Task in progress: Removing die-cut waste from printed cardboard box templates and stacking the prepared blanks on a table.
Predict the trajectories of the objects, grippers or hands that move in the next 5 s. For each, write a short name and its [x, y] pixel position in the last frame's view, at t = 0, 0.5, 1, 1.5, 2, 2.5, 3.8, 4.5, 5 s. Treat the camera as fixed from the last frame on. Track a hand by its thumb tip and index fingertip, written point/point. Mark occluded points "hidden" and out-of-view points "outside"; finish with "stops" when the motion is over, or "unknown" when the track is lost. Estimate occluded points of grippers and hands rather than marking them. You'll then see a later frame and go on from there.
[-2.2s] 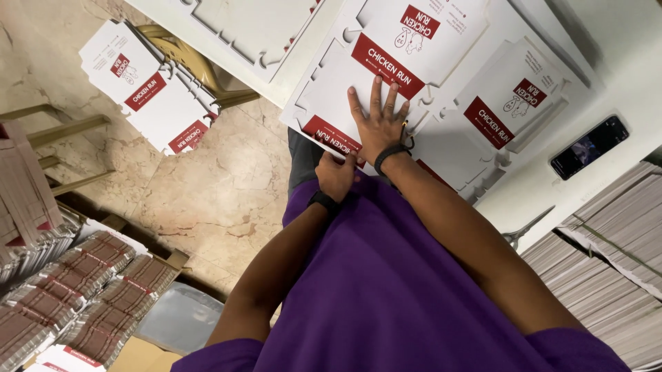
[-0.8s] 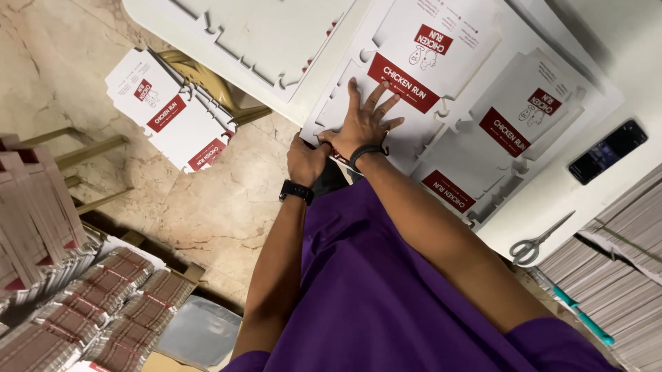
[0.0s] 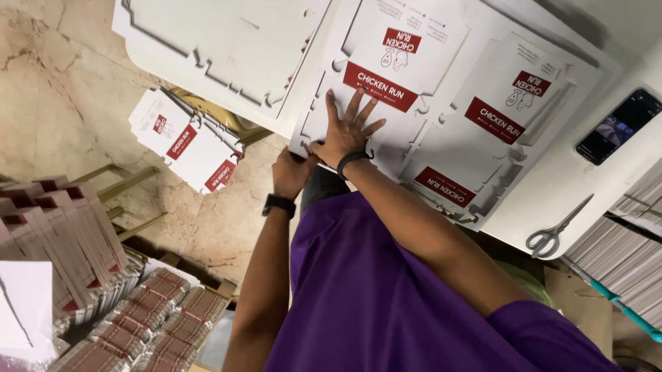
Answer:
white die-cut cardboard waste frame: [440, 109] [431, 103] [426, 106] [431, 105] [432, 101] [423, 102] [445, 115] [432, 111] [426, 114]
left hand: [316, 155]/[304, 154] [304, 135]/[298, 152] [306, 139]/[292, 151] [327, 154]/[311, 166] [316, 142]/[291, 157] [360, 144]/[358, 135] [374, 179]/[406, 112] [371, 176]/[406, 119] [365, 167]/[413, 120]
right hand: [312, 146]/[332, 93] [309, 151]/[323, 158] [321, 132]/[336, 143] [330, 152]/[326, 150] [349, 128]/[347, 142] [394, 174]/[376, 181] [419, 178]/[390, 170] [395, 174]/[361, 191] [380, 179]/[348, 197]

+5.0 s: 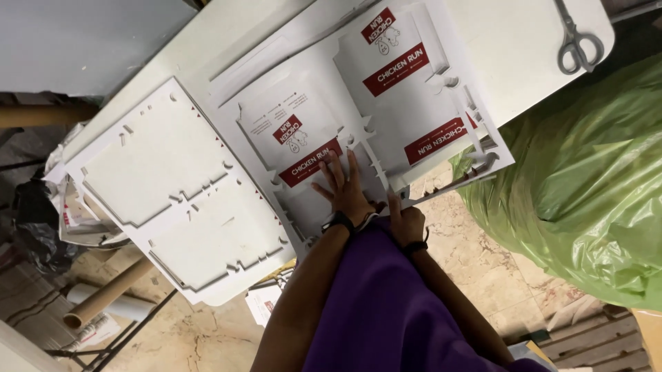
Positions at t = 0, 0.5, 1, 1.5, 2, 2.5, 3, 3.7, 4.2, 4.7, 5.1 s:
left hand: [370, 205]/[349, 150] [384, 204]/[351, 150] [298, 200]/[267, 168] [288, 194]/[274, 165] [279, 195]/[272, 172] [276, 201]/[267, 175] [281, 200]/[249, 189] [276, 197]/[268, 179] [271, 199]/[265, 178] stops
right hand: [391, 195]/[394, 227] [401, 192]/[411, 229] [405, 187]/[404, 215] [404, 187]/[403, 219] [421, 207]/[424, 207] [451, 155]/[462, 165] [438, 145]/[439, 149] [453, 118]/[454, 117] [458, 85]/[438, 56] [453, 76]/[441, 56] [457, 76]/[441, 57]

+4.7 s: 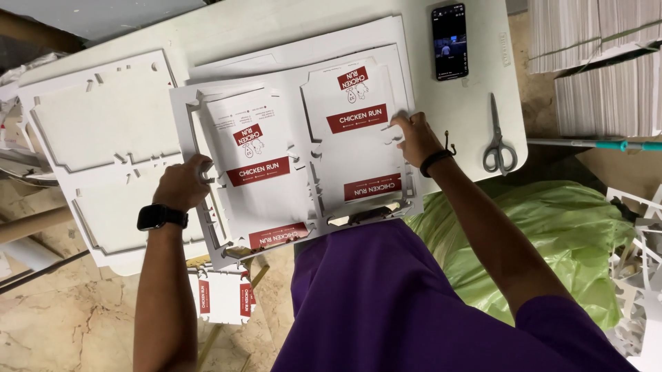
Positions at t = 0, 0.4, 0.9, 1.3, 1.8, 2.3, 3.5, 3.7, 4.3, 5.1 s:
right hand: [397, 143]/[392, 123] [401, 143]/[392, 124] [400, 145]/[390, 121] [403, 134]/[387, 101] [403, 146]/[409, 142] [391, 152]/[405, 131] [413, 178]/[419, 165] [408, 179]/[414, 167] [404, 149]/[391, 109] [402, 143]/[391, 123]

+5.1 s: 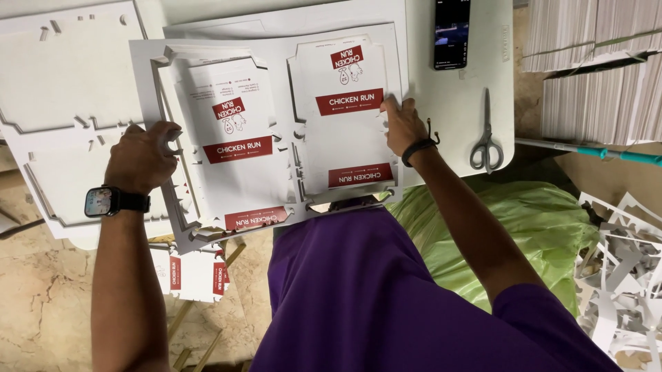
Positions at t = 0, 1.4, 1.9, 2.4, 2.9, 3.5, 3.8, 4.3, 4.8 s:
white die-cut cardboard waste frame: [292, 129] [289, 128] [285, 125] [290, 128] [292, 120] [176, 127] [83, 135] [24, 148] [36, 146]
left hand: [170, 158]/[176, 129] [172, 155]/[179, 130] [156, 152]/[166, 117] [181, 153]/[187, 130] [149, 165]/[152, 145] [79, 265]/[61, 237] [66, 278]/[31, 252] [70, 268]/[46, 249] [89, 251]/[69, 236]
right hand: [393, 132]/[385, 109] [386, 144]/[381, 110] [414, 107]/[400, 84] [403, 121]/[393, 101] [440, 98]/[423, 70] [361, 21]/[318, 2] outside outside outside

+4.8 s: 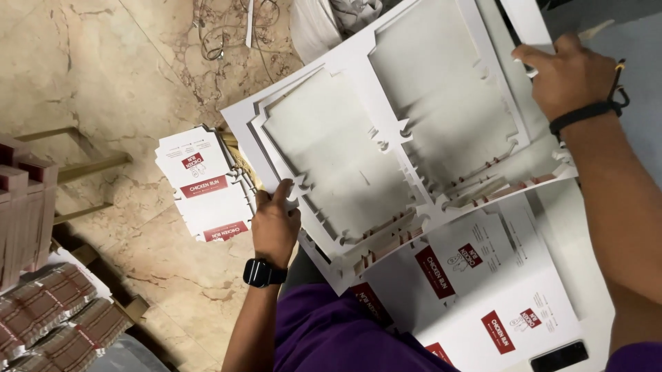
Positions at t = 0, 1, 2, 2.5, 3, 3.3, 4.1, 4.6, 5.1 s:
left hand: [286, 211]/[290, 182] [297, 200]/[301, 172] [300, 195]/[295, 168] [305, 202]/[299, 173] [308, 205]/[302, 177] [308, 199]/[298, 173] [288, 149]/[269, 123] [316, 70]/[311, 65] [316, 73]/[311, 66]
right hand: [560, 66]/[519, 55] [525, 77]/[495, 62] [498, 81]/[475, 70] [508, 76]/[477, 64] [504, 79]/[478, 65] [505, 78]/[478, 65] [508, 78]/[478, 66] [507, 77]/[478, 66] [434, 117]/[435, 91]

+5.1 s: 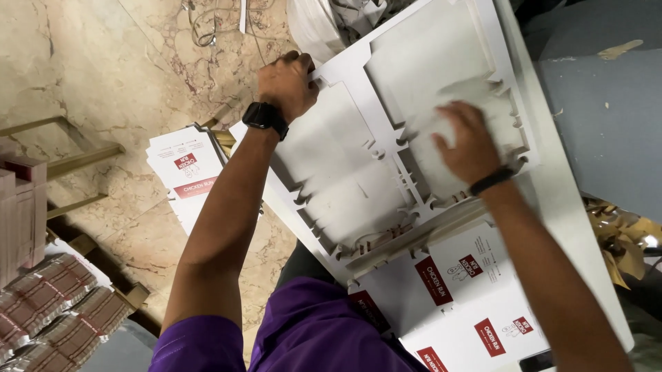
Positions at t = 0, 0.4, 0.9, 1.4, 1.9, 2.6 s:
left hand: [312, 85]/[307, 76] [316, 80]/[310, 71] [321, 80]/[316, 67] [320, 78]/[318, 66] [309, 79]/[308, 80] [315, 87]/[308, 77]
right hand: [436, 135]/[438, 108] [361, 125]/[382, 102] [368, 128]/[386, 107] [365, 123]/[383, 101] [370, 126]/[383, 84] [406, 200]/[417, 184]

